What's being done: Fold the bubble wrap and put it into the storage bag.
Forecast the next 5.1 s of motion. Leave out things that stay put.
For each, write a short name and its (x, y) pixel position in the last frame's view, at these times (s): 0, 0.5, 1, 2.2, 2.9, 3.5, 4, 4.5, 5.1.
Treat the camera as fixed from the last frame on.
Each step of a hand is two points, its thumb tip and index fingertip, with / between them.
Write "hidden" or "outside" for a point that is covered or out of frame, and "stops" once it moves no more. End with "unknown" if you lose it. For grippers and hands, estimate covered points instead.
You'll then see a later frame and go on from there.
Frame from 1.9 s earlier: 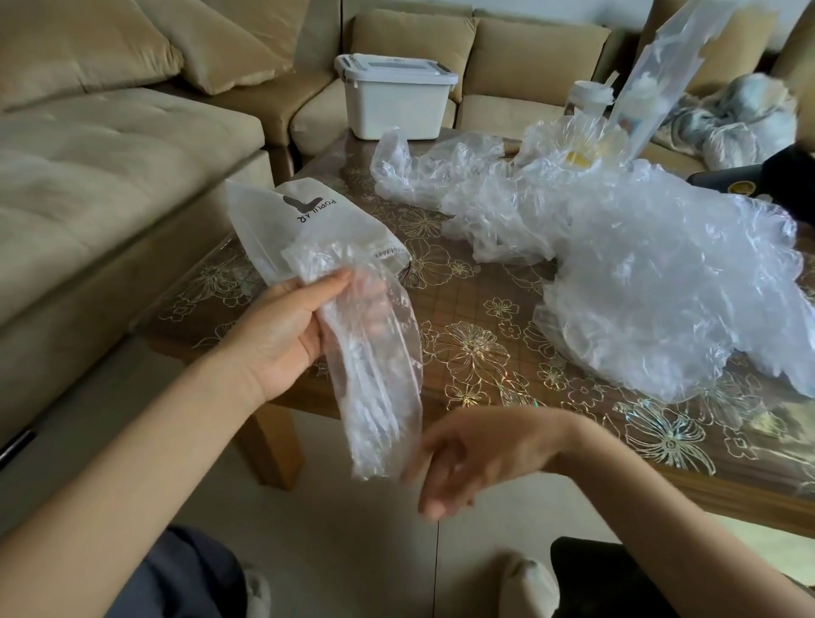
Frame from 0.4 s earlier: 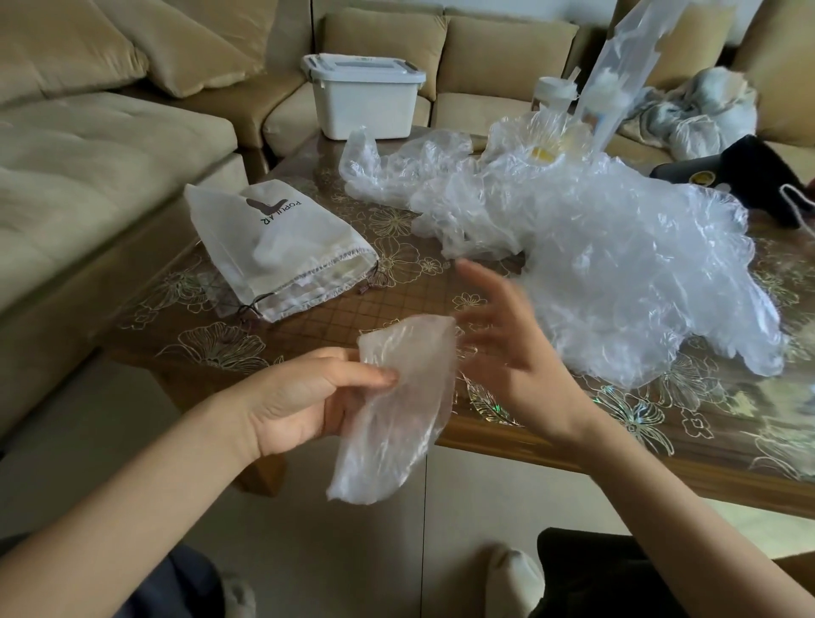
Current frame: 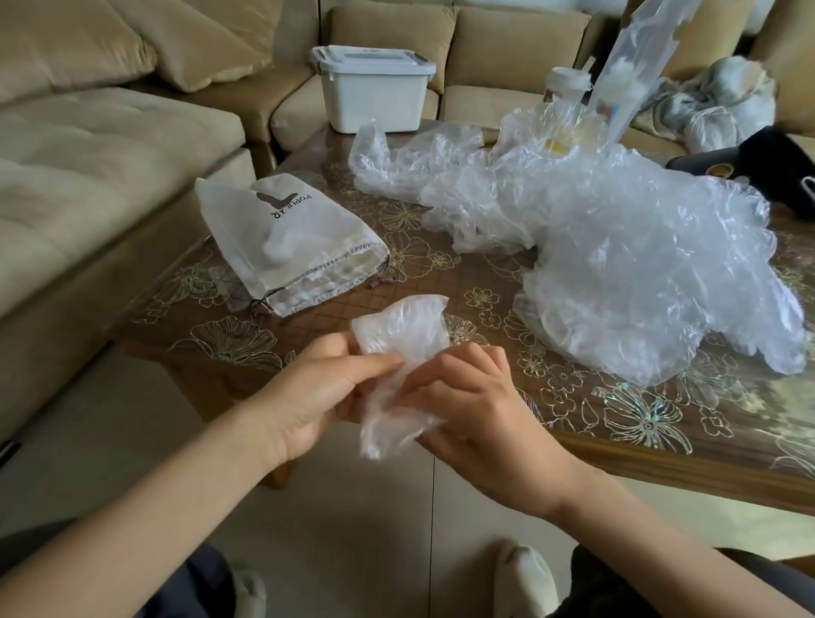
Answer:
clear plastic elastic cover: (397, 370) (418, 358) (413, 356) (349, 341) (369, 296) (309, 301) hidden hidden hidden
white drawstring storage bag: (295, 245) (295, 245) (295, 245) (295, 245) (289, 228) (257, 234) (261, 245) (274, 250) (281, 237)
left hand: (406, 358)/(411, 348) (431, 385)/(431, 343) (403, 367)/(413, 343) (307, 331)/(337, 359) (299, 265)/(291, 223) (262, 243)/(268, 198) (258, 268)/(264, 228) (334, 324)/(316, 276) (413, 305)/(407, 267)
right hand: (401, 410)/(398, 400) (402, 374)/(418, 398) (406, 369)/(399, 341) (349, 351)/(356, 335) (372, 304)/(367, 286) (307, 305)/(305, 294) (326, 320)/(323, 277) (481, 301)/(467, 289) (566, 285)/(550, 282)

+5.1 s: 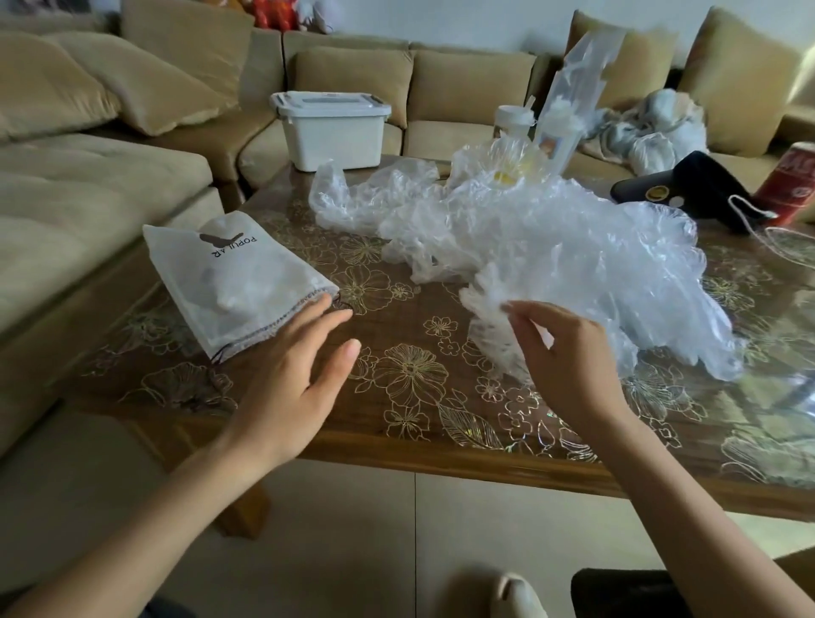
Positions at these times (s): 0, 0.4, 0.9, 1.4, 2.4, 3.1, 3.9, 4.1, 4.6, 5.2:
clear plastic elastic cover: (507, 319) (454, 299) (363, 328) (348, 345) (379, 370) (376, 356) (376, 402) (379, 384) (383, 374) (391, 396)
left hand: (359, 342)/(357, 304) (392, 309)/(368, 282) (305, 308)/(313, 305) (298, 321)/(302, 294) (313, 342)/(307, 310) (374, 412)/(347, 327) (309, 424)/(320, 411) (311, 382)/(309, 399) (334, 364)/(308, 368) (343, 359)/(358, 343)
right hand: (510, 311)/(496, 309) (479, 258)/(449, 244) (435, 295)/(426, 261) (489, 303)/(484, 274) (566, 255)/(601, 232) (363, 428)/(357, 406) (425, 441)/(411, 392) (431, 398)/(437, 414) (441, 358)/(452, 340) (396, 343)/(368, 350)

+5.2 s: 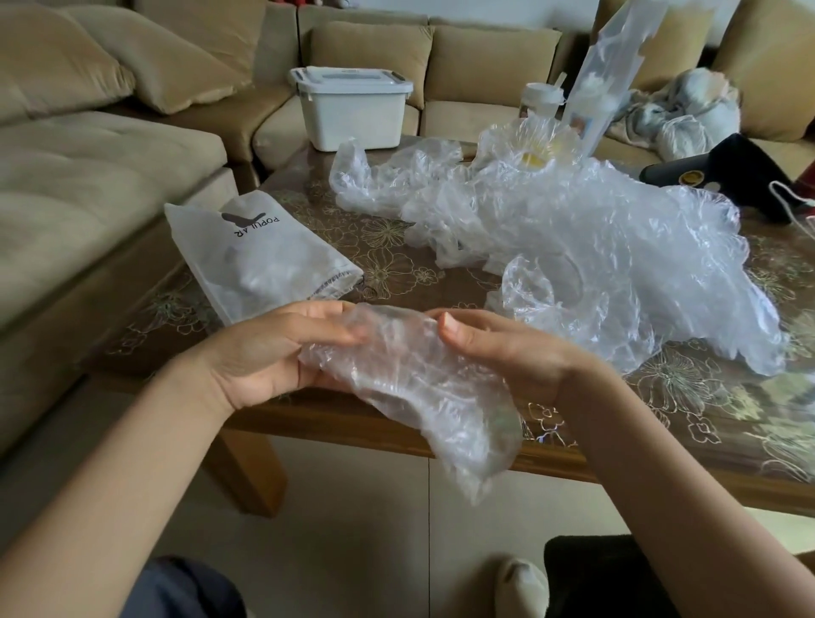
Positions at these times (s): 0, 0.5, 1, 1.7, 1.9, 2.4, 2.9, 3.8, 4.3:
clear plastic elastic cover: (427, 382) (397, 449) (343, 407) (415, 414) (396, 401) (401, 427) (369, 420) (376, 369) (373, 338)
left hand: (377, 344)/(391, 327) (363, 359)/(380, 342) (271, 353)/(309, 316) (392, 350)/(393, 326) (395, 356)/(397, 352) (364, 318)/(399, 365) (373, 403)/(377, 388) (376, 382)/(392, 350) (365, 381)/(384, 342)
right hand: (441, 328)/(401, 334) (350, 448)/(350, 451) (415, 521)/(409, 531) (403, 375)/(396, 374) (407, 354)/(400, 352) (441, 362)/(406, 368) (435, 398)/(394, 323) (368, 390)/(390, 418) (357, 367)/(410, 282)

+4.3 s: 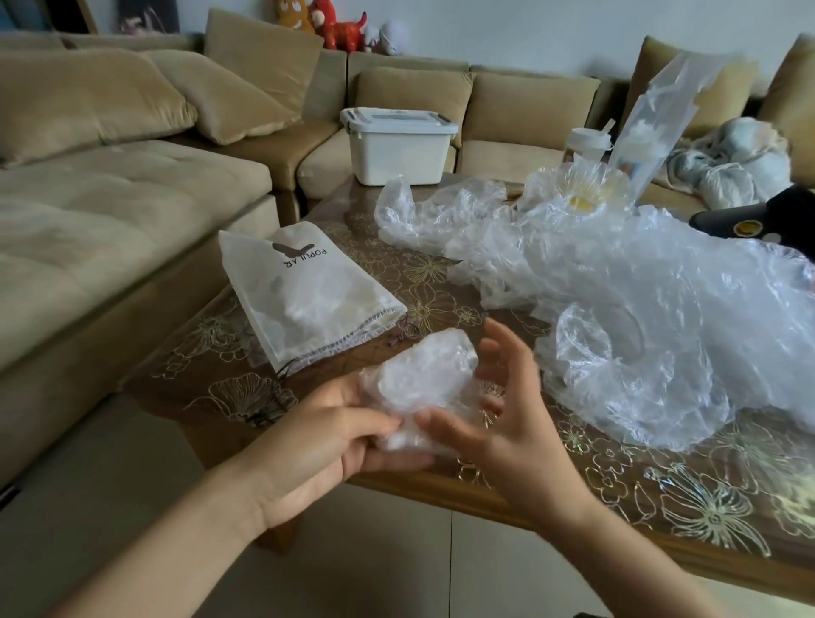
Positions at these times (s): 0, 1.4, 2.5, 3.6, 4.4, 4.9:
clear plastic elastic cover: (424, 386) (371, 379) hidden hidden hidden hidden
clear plastic elastic cover: (586, 359) (586, 359) (586, 359) (581, 361) (452, 401) (449, 397)
left hand: (415, 433)/(435, 391) (302, 372)/(337, 356) (300, 352)/(308, 338) (404, 344)/(374, 309) (424, 408)/(426, 349) (389, 415)/(389, 421)
right hand: (408, 417)/(465, 328) (369, 394)/(369, 365) (310, 357)/(308, 376) (561, 372)/(583, 366) (482, 413)/(469, 431) (499, 368)/(499, 378)

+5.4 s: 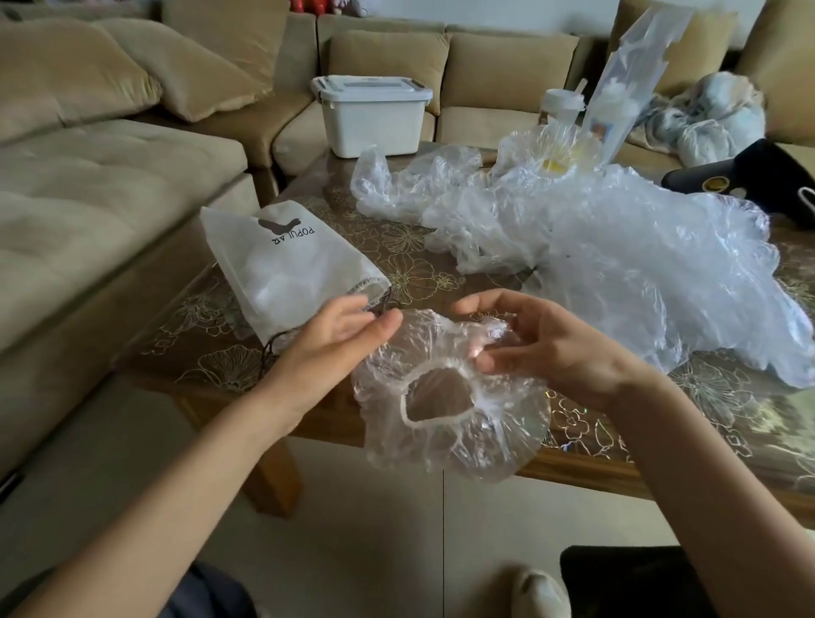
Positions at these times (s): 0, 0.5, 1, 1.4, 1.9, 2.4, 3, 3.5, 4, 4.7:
clear plastic elastic cover: (448, 395) (442, 402) (433, 354) (424, 362) (416, 383) (427, 392) (420, 356) (417, 346) (419, 421) (432, 471)
left hand: (405, 315)/(392, 307) (407, 328)/(422, 336) (379, 319)/(382, 324) (372, 308)/(364, 304) (416, 378)/(425, 351) (387, 467)/(387, 355) (365, 332)/(353, 369) (379, 320)/(358, 335) (404, 375)/(409, 370) (419, 395)/(391, 389)
right hand: (477, 371)/(451, 320) (463, 339)/(458, 364) (472, 351)/(472, 343) (510, 388)/(502, 334) (435, 386)/(434, 344) (462, 465)/(467, 341) (476, 348)/(498, 379) (499, 348)/(477, 314) (427, 467)/(464, 472) (402, 433)/(417, 425)

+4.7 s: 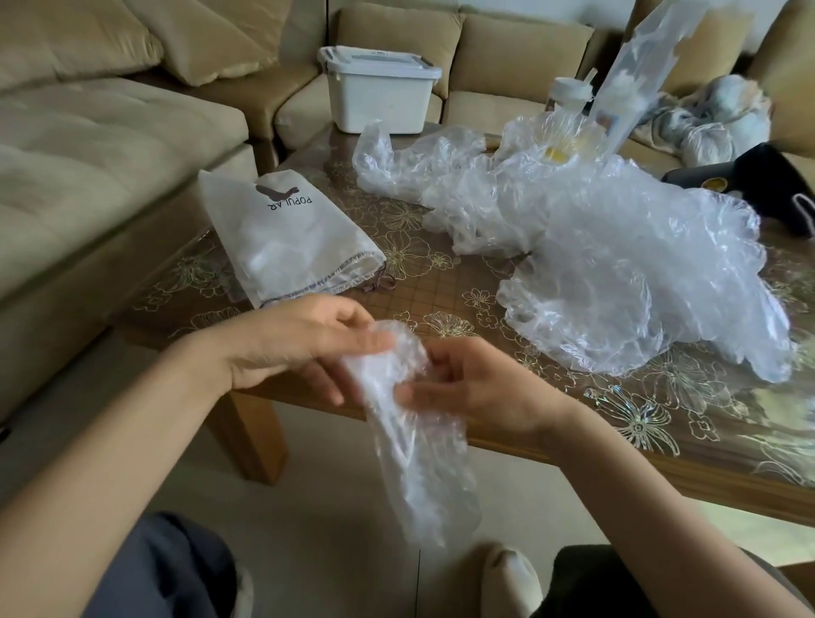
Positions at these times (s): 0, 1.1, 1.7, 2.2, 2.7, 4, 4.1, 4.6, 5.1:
clear plastic elastic cover: (414, 427) (372, 394) (403, 366) (410, 353) (413, 347) (374, 306) (364, 302) (330, 308) hidden
white drawstring storage bag: (290, 238) (290, 238) (290, 238) (290, 238) (290, 238) (285, 229) (285, 229) (277, 246) (272, 265)
left hand: (406, 355)/(380, 354) (389, 383)/(401, 384) (413, 364)/(424, 347) (402, 362)/(421, 337) (388, 354)/(406, 338) (277, 250)/(276, 259) (260, 242)/(266, 243) (276, 249)/(266, 268) (346, 343)/(326, 292)
right hand: (388, 395)/(403, 391) (450, 335)/(427, 279) (389, 399)/(418, 417) (409, 371)/(451, 320) (441, 351)/(453, 344) (380, 304)/(379, 300) (370, 300)/(370, 295) (345, 311)/(348, 320) (348, 300)/(343, 294)

